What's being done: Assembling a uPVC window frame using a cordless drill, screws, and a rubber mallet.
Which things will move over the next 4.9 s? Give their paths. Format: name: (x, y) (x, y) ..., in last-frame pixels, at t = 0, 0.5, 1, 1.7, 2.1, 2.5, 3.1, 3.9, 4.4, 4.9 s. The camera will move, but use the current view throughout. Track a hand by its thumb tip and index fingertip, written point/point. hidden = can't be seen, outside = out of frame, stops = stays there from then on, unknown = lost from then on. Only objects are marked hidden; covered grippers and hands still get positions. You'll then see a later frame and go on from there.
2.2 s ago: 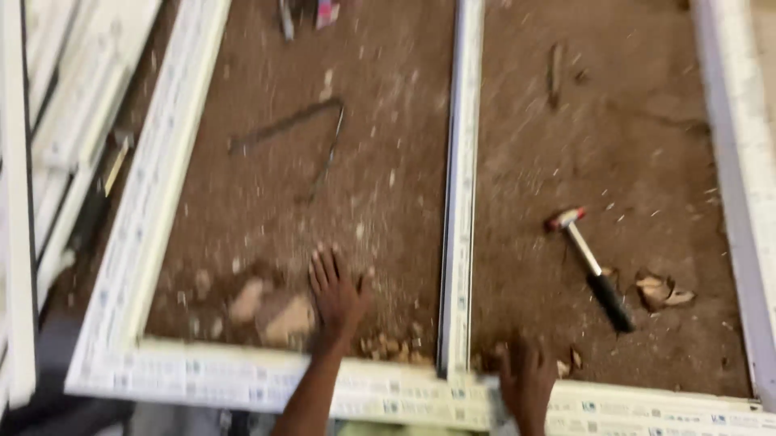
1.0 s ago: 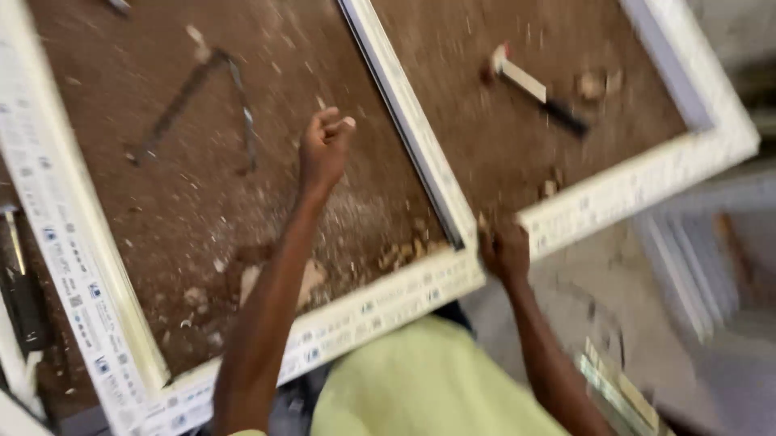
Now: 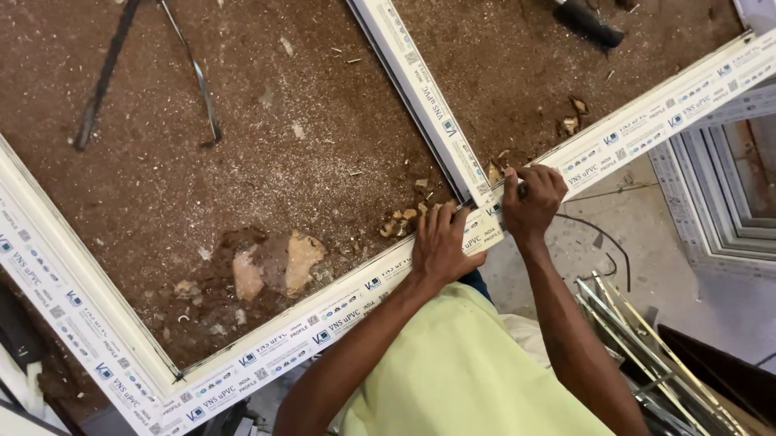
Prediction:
green and black cordless drill: hidden hidden hidden outside (227, 54) (379, 212) (450, 344) (456, 263) (444, 255) (443, 249)
left hand: (483, 255)/(464, 209) (482, 257)/(458, 213) (287, 25)/(197, 13) (244, 45)/(231, 46) (196, 110)/(184, 133) (325, 247)/(299, 209) (483, 232)/(491, 193) (503, 175)/(515, 144) (502, 171)/(509, 137) (506, 171)/(514, 136)
right hand: (510, 171)/(515, 171) (506, 169)/(512, 172) (513, 173)/(519, 177) (506, 169)/(512, 173) (502, 174)/(511, 166) (413, 259)/(453, 195) (436, 297)/(451, 268) (468, 286)/(492, 232) (451, 273)/(482, 225) (450, 268)/(482, 219)

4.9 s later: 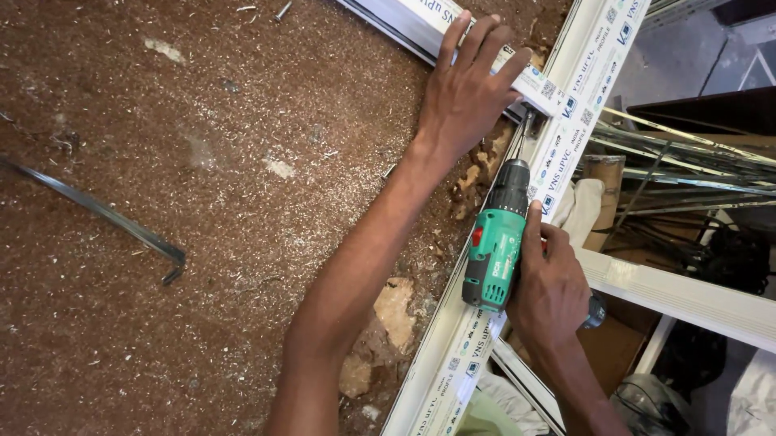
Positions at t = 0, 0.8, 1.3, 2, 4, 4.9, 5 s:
green and black cordless drill: (497, 249) (486, 247) (491, 245) (485, 238) (478, 210) (525, 298) (534, 305)
left hand: (520, 98)/(526, 49) (520, 101)/(526, 54) (519, 97)/(523, 56) (517, 104)/(522, 64) (517, 71)/(513, 52) (526, 90)/(498, 82) (539, 88)/(520, 74)
right hand: (510, 264)/(538, 202) (513, 260)/(532, 205) (499, 254)/(539, 205) (487, 243)/(539, 198) (505, 212)/(510, 165) (524, 293)/(569, 256) (539, 295)/(572, 259)

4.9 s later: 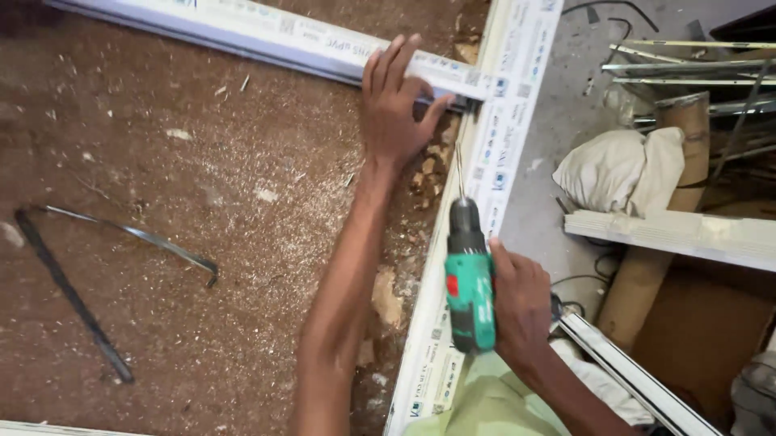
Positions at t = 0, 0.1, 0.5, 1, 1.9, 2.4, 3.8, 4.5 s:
green and black cordless drill: (470, 288) (496, 295) (564, 293) (609, 269) (444, 191) (447, 179) stops
left hand: (449, 95)/(424, 95) (450, 92)/(432, 85) (435, 77)/(427, 80) (404, 164)/(345, 163) (450, 166)/(426, 150) (447, 151)/(427, 134) (442, 150)/(424, 134) (438, 154)/(426, 141)
right hand: (480, 284)/(499, 242) (509, 284)/(523, 244) (582, 278)/(578, 252) (610, 270)/(633, 212) (465, 244)/(472, 188) (464, 239)/(474, 172) (453, 238)/(468, 168) (455, 241)/(466, 171)

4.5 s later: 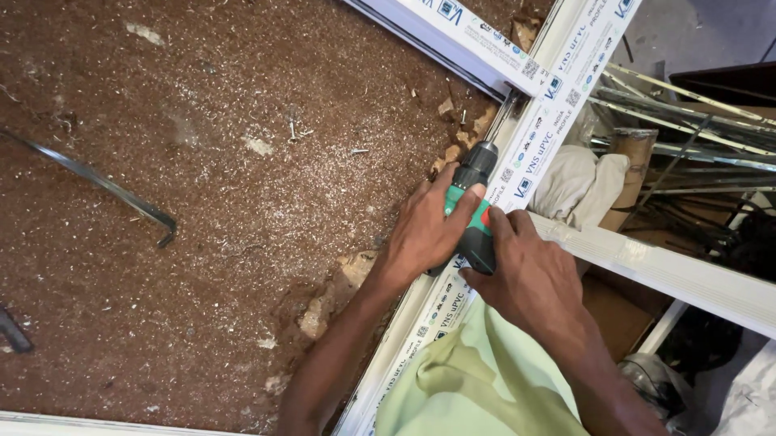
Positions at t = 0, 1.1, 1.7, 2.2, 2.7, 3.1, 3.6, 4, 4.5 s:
green and black cordless drill: (469, 212) (457, 203) (451, 204) (444, 200) (441, 190) (450, 193) (453, 191) (444, 193) (442, 189)
left hand: (478, 189)/(454, 164) (446, 193)/(434, 166) (435, 191)/(426, 169) (428, 186)/(423, 165) (425, 178)/(422, 158) (430, 180)/(424, 160) (434, 177)/(425, 158) (425, 175)/(417, 156) (422, 178)/(417, 159)
right hand: (468, 277)/(493, 210) (464, 269)/(497, 207) (458, 269)/(477, 191) (450, 266)/(470, 193) (446, 255)/(470, 200) (456, 256)/(478, 192) (461, 250)/(479, 194) (452, 251)/(468, 191) (450, 249)/(471, 187)

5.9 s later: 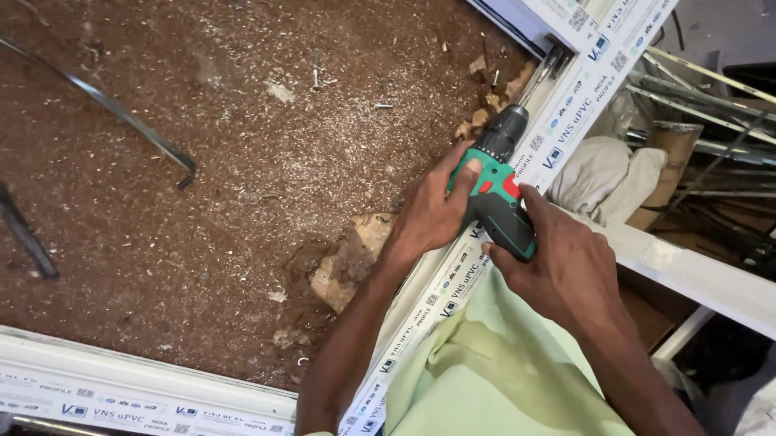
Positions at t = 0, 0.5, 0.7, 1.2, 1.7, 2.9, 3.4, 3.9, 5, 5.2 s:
green and black cordless drill: (492, 184) (493, 181) (495, 190) (606, 229) outside (424, 421) (315, 374) (309, 399) (301, 413) (302, 405)
left hand: (471, 163)/(471, 142) (471, 162)/(468, 137) (475, 170)/(465, 141) (527, 186)/(521, 162) (538, 120)/(527, 108) outside/(426, 412) (281, 366)/(301, 325) (279, 359)/(299, 317) (274, 390)/(268, 336) (276, 380)/(282, 333)
right hand: (489, 251)/(522, 189) (491, 250)/(520, 189) (497, 255)/(529, 188) (561, 264)/(575, 239) (702, 310)/(712, 283) outside (387, 430)/(286, 377) outside outside (351, 435)/outside

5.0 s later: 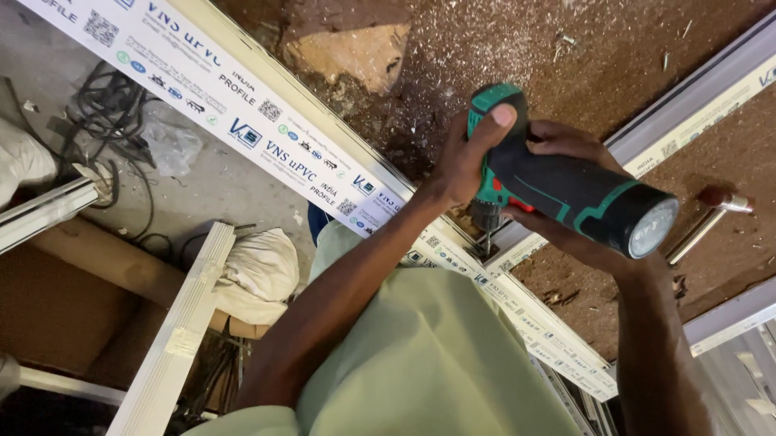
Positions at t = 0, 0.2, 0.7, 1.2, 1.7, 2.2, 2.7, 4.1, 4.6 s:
green and black cordless drill: (524, 170) (520, 166) (520, 163) (517, 164) (518, 167) (497, 171) (474, 180) (617, 199) (764, 289)
left hand: (498, 116)/(522, 111) (498, 115)/(516, 123) (501, 113)/(511, 127) (496, 116)/(511, 121) (494, 115)/(509, 117) (458, 101)/(465, 89) (427, 108)/(434, 97) (491, 197)/(484, 187) (467, 221)/(463, 211)
right hand: (507, 218)/(538, 148) (504, 215)/(534, 145) (502, 209)/(536, 141) (504, 209)/(533, 147) (504, 208)/(536, 143) (490, 215)/(500, 145) (491, 221)/(470, 162) (584, 229)/(641, 210) (694, 284)/(754, 293)

